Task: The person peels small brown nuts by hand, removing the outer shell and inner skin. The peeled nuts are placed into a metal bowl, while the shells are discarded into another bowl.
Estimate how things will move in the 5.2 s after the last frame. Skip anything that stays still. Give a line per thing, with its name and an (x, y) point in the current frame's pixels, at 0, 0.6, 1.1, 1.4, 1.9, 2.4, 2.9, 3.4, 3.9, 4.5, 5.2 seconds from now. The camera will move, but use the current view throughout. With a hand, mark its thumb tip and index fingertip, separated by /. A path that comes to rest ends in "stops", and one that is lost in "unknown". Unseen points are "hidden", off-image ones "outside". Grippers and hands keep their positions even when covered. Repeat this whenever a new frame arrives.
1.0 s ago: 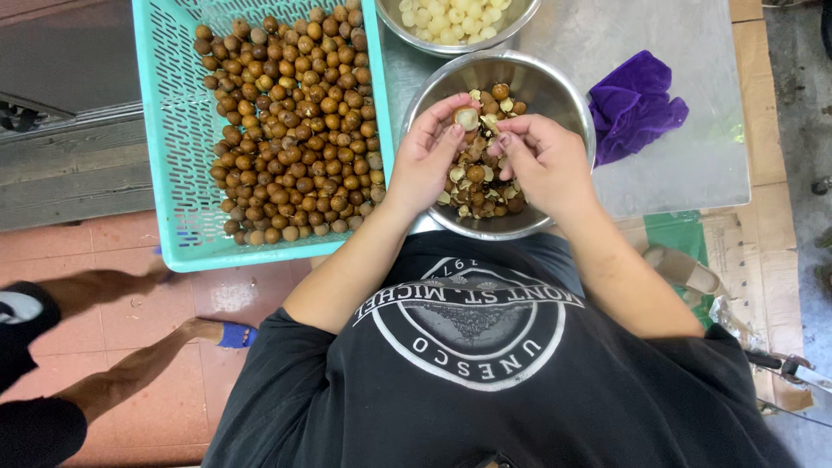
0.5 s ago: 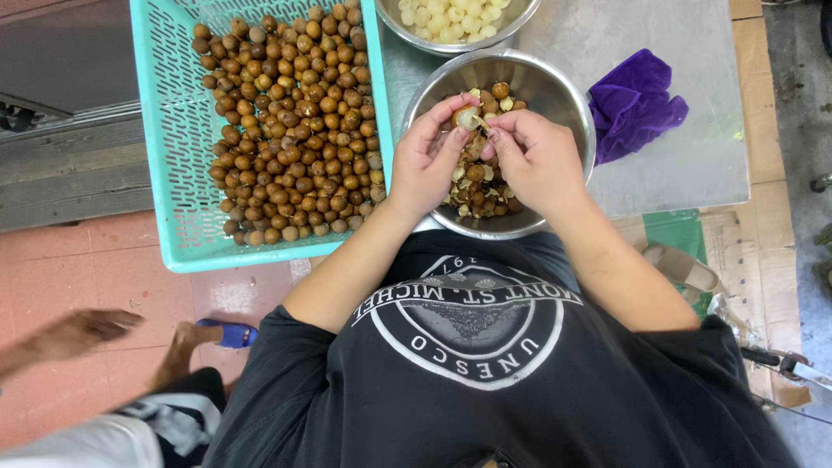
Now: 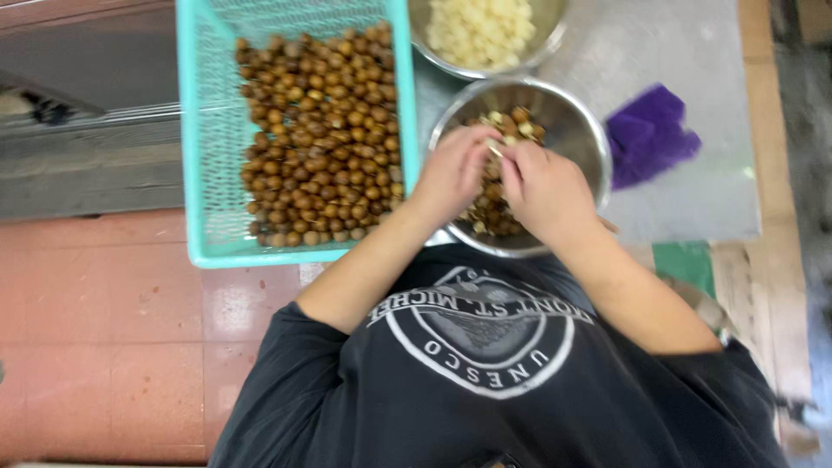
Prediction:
small round longan fruit: (491, 148) (494, 162) (490, 176) (490, 170) (487, 169) (493, 172) (494, 170) (498, 172) (493, 159) (496, 174) (484, 152)
thin wooden-handled peeling tool: (507, 157) (512, 163) (507, 182) (506, 177) (506, 169) (524, 168) (515, 175) (514, 160) (530, 153) (534, 163) (535, 163)
left hand: (484, 150)/(493, 137) (487, 166)/(490, 150) (485, 164)/(479, 180) (479, 148)/(481, 186) (482, 170)/(479, 177) (490, 172)/(485, 165) (484, 183)/(493, 160) (489, 176)/(498, 158) (487, 173)/(492, 146) (491, 184)/(496, 162) (473, 161)/(475, 138)
right hand: (505, 162)/(509, 155) (509, 173)/(511, 163) (503, 185)/(499, 176) (503, 180)/(494, 189) (515, 184)/(494, 168) (499, 178)/(500, 164) (498, 180)/(497, 166) (510, 165)/(516, 151) (510, 165)/(508, 145) (512, 168)/(508, 161) (507, 174)/(507, 140)

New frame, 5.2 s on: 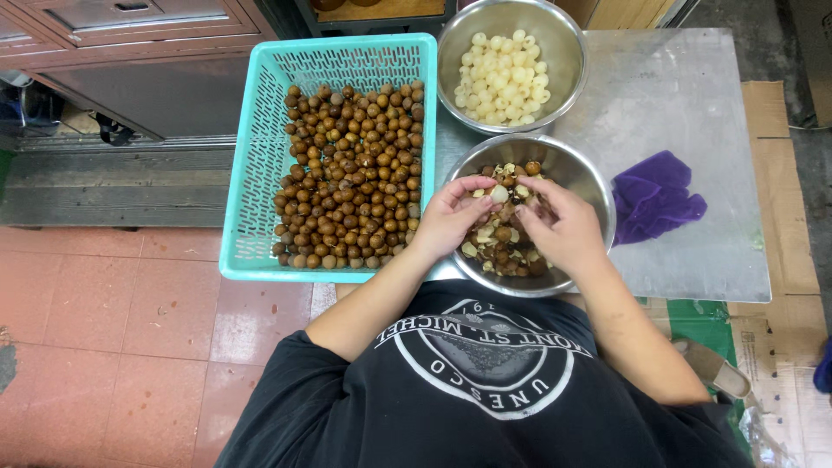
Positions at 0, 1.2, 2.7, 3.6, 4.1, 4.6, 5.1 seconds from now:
small round longan fruit: (499, 194) (492, 217) (487, 222) (491, 227) (490, 229) (507, 206) hidden
thin wooden-handled peeling tool: (545, 207) (518, 221) (512, 226) (515, 230) (515, 229) (534, 208) hidden
left hand: (489, 201)/(491, 181) (487, 215)/(498, 200) (482, 221)/(494, 211) (485, 228)/(496, 218) (485, 227)/(496, 213) (476, 209)/(490, 202) (462, 214)/(475, 196)
right hand: (519, 214)/(521, 185) (497, 220)/(499, 205) (496, 232)/(488, 219) (501, 236)/(492, 221) (499, 234)/(492, 221) (515, 208)/(513, 194) (551, 97)/(563, 65)

